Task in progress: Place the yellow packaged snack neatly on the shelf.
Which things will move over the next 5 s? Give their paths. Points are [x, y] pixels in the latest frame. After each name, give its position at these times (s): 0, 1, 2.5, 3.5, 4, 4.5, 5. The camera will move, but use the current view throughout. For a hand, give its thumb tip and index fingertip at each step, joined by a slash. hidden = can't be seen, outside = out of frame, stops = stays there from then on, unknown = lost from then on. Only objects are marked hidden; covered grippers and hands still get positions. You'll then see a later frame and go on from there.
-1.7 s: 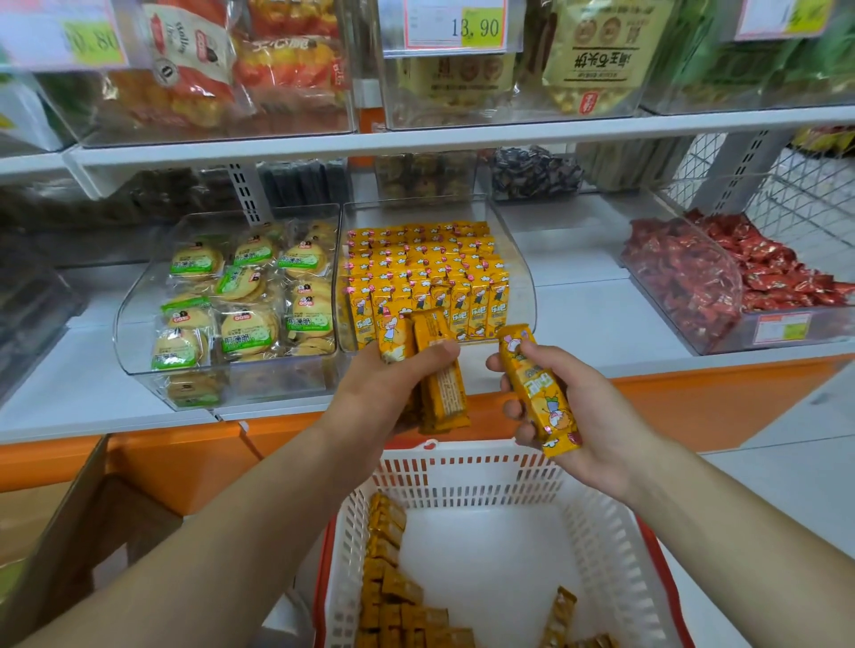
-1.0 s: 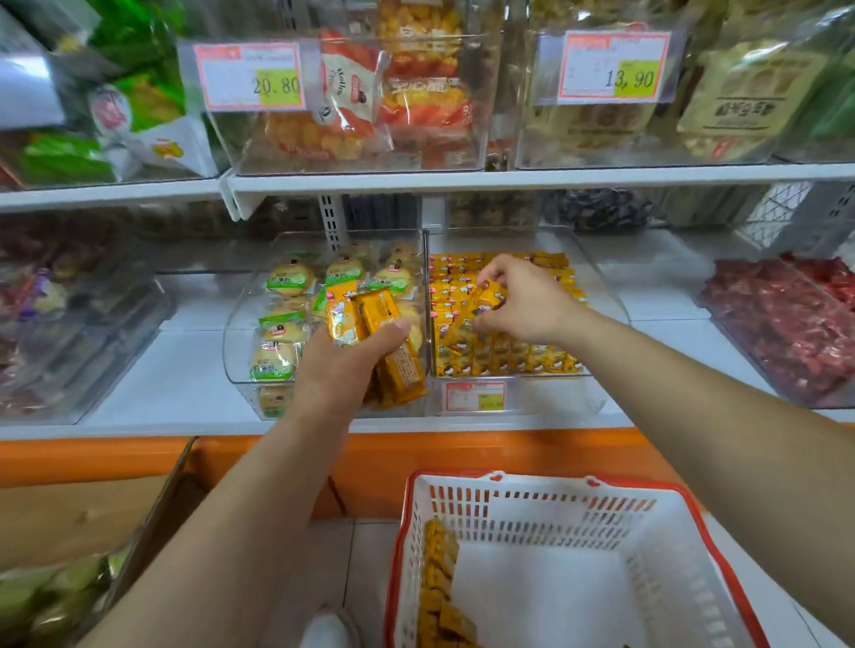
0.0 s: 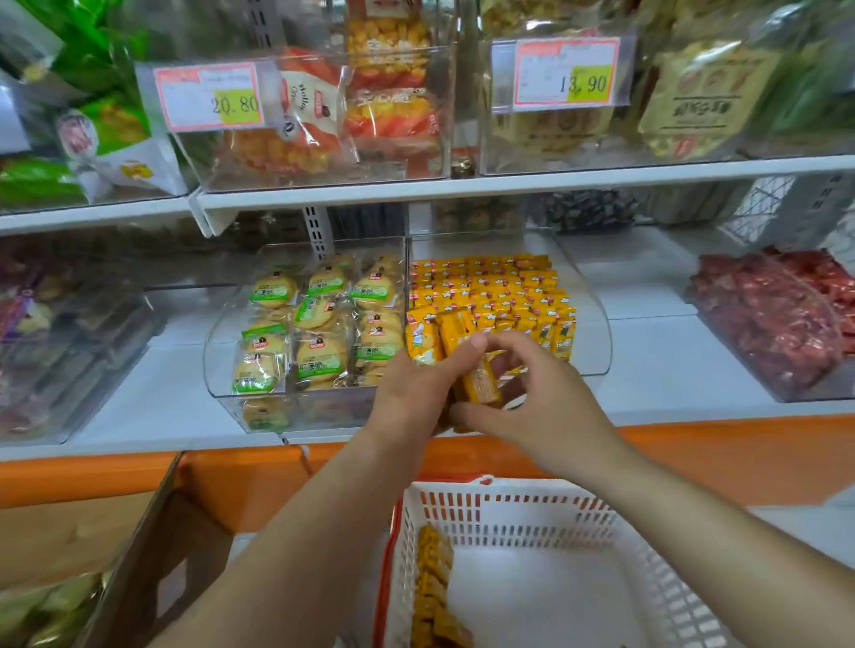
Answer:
yellow snack packet: [474, 361] [504, 326] hidden [447, 355] stops
yellow snack packet: [450, 337] [391, 340] [523, 373] [500, 362] [467, 353] hidden hidden
yellow snack packet: [422, 341] [352, 318] [451, 341] [403, 325] [382, 335] [461, 354] [514, 352]
left hand: [482, 338]/[462, 350] [407, 326]/[395, 324] [476, 339]/[468, 336] [426, 340]/[423, 335] [402, 353]/[389, 339] [475, 380]/[456, 353] [513, 362]/[505, 340]
right hand: [451, 412]/[464, 346] [505, 319]/[527, 291] [543, 352]/[523, 361] [483, 346]/[480, 302] [463, 354]/[462, 329] [506, 333]/[493, 300] [541, 348]/[543, 325]

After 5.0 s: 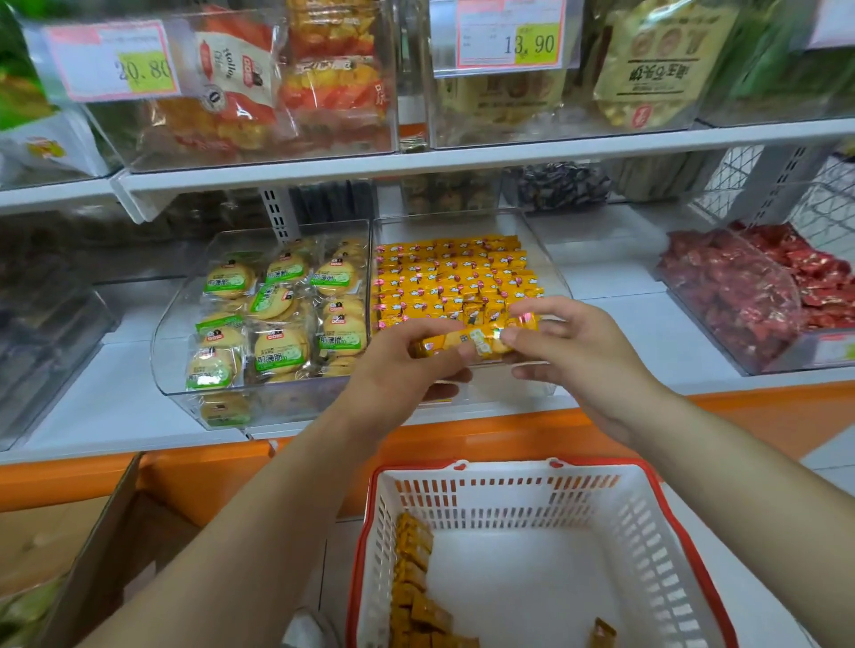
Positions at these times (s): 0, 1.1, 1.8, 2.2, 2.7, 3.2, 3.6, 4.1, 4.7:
yellow snack packet: [474, 337] [478, 309] [460, 341] stops
yellow snack packet: hidden hidden hidden hidden hidden [435, 565] [442, 565] [461, 576] [473, 601]
left hand: [473, 347]/[467, 324] [446, 338]/[439, 330] [427, 376]/[430, 355] [459, 481]/[455, 465] [433, 594]/[411, 563] [437, 570]/[410, 535] [444, 566]/[421, 532] [464, 609]/[447, 557] [467, 619]/[456, 601]
right hand: [502, 331]/[505, 308] [481, 293]/[489, 277] [456, 333]/[460, 305] [502, 442]/[506, 433] [454, 604]/[455, 567] [442, 555]/[432, 527] [445, 582]/[445, 538] [468, 569]/[469, 559] [490, 590]/[503, 586]

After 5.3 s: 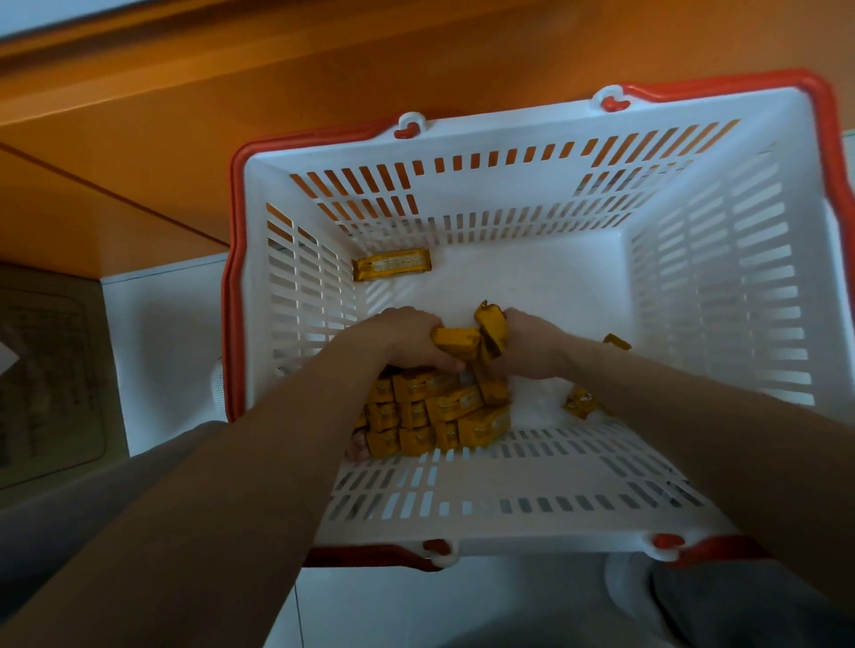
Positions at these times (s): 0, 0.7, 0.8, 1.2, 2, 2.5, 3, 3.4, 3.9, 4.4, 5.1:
yellow snack packet: [493, 326] [745, 46] outside hidden hidden hidden hidden outside hidden hidden hidden
yellow snack packet: [457, 342] [498, 218] [534, 119] hidden hidden hidden hidden hidden hidden hidden hidden
yellow snack packet: hidden [458, 129] outside hidden hidden hidden hidden hidden hidden hidden hidden
left hand: [463, 370]/[441, 348] [532, 175]/[521, 188] outside/[605, 66] unknown
right hand: [483, 370]/[494, 346] [625, 128]/[577, 90] unknown

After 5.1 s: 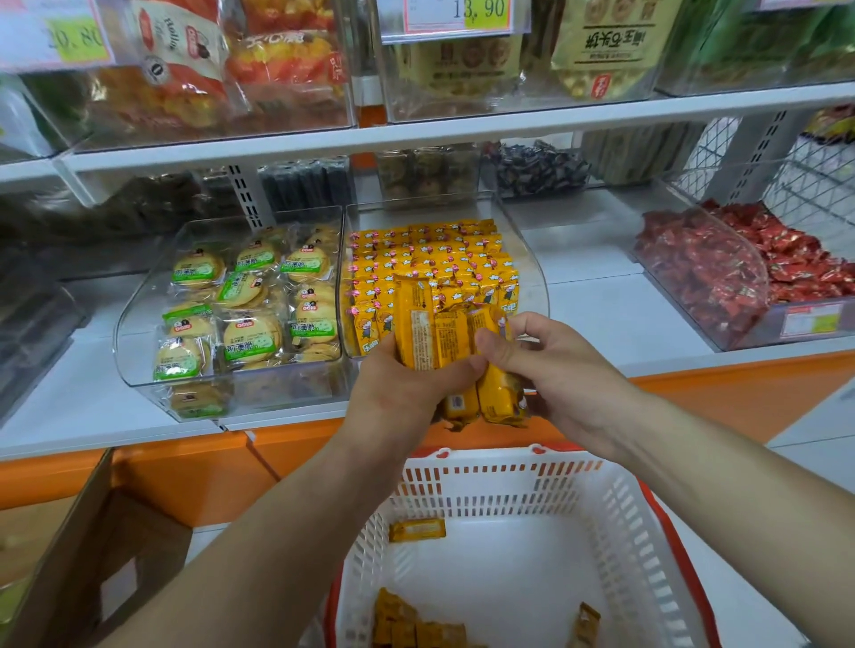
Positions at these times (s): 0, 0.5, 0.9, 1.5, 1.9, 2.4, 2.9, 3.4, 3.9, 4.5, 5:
yellow snack packet: [497, 367] [491, 343] [483, 294] [473, 311] hidden hidden hidden hidden hidden hidden hidden
yellow snack packet: [456, 365] [413, 349] [397, 344] [419, 352] [479, 372] [500, 368] [489, 394] [526, 293] [503, 307] [510, 313] [510, 313]
yellow snack packet: [415, 327] [373, 319] [360, 304] [388, 313] [440, 333] [449, 335] [400, 320] [415, 333] [418, 331] [482, 350] [539, 354]
left hand: [488, 361]/[454, 334] [438, 346]/[418, 332] [420, 337]/[397, 317] [445, 349]/[423, 324] [488, 362]/[477, 354] [490, 344]/[485, 346] [446, 333]/[436, 346] [428, 337]/[436, 344] [430, 334]/[431, 333] [493, 365]/[477, 353] [531, 381]/[515, 367]
right hand: [477, 331]/[480, 345] [500, 332]/[505, 286] [485, 287]/[482, 258] [484, 296]/[475, 273] [488, 332]/[470, 316] [499, 307]/[495, 335] [480, 367]/[469, 364] [520, 284]/[545, 254] [505, 301]/[501, 275] [515, 329]/[504, 313] [556, 334]/[545, 310]

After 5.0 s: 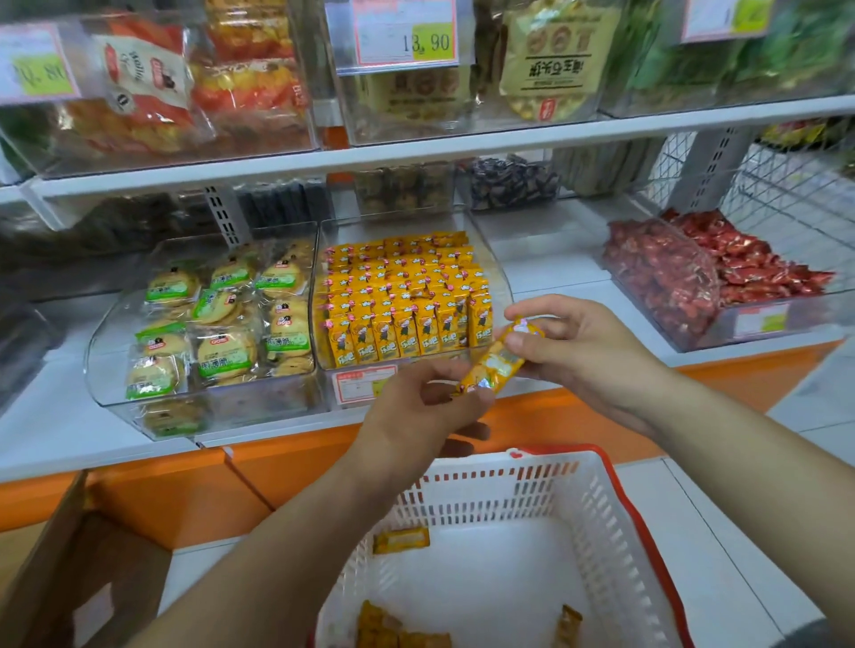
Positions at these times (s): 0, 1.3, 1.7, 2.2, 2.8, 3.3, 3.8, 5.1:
yellow snack packet: [498, 361] [491, 284] [465, 294] [463, 306] [465, 315] hidden hidden hidden
yellow snack packet: [568, 627] [568, 627] [568, 627] [568, 627] [568, 627] [568, 627] outside [489, 524]
yellow snack packet: hidden hidden hidden hidden hidden outside outside [499, 575]
yellow snack packet: [401, 540] [401, 540] [401, 540] [401, 540] [401, 540] [407, 540] [413, 541] [450, 515]
left hand: [491, 387]/[477, 374] [460, 317]/[451, 287] [443, 327]/[439, 297] [439, 321]/[436, 295] [447, 297]/[443, 280] [439, 569]/[434, 536] [415, 567]/[407, 530] [469, 541]/[466, 540]
right hand: [511, 342]/[503, 319] [491, 283]/[502, 252] [462, 293]/[464, 262] [456, 305]/[450, 272] [455, 305]/[457, 277] [519, 563]/[524, 546] outside [490, 551]/[486, 548]

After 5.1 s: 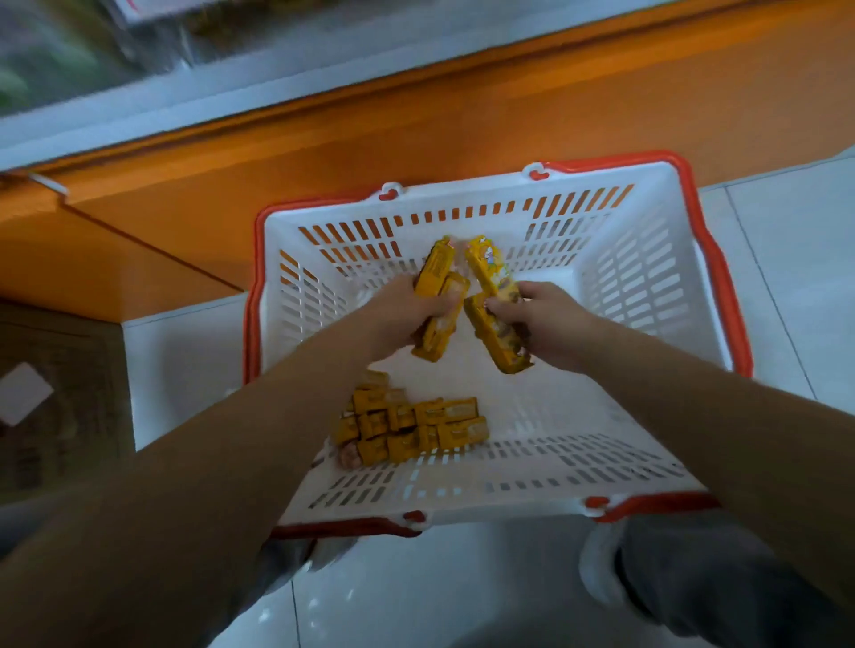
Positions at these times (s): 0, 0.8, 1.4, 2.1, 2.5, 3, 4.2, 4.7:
yellow snack packet: [490, 271] hidden outside hidden hidden hidden hidden hidden
yellow snack packet: [498, 334] hidden hidden hidden hidden outside hidden hidden
yellow snack packet: [441, 318] outside outside outside outside outside outside outside
yellow snack packet: [434, 270] hidden outside outside outside outside hidden outside

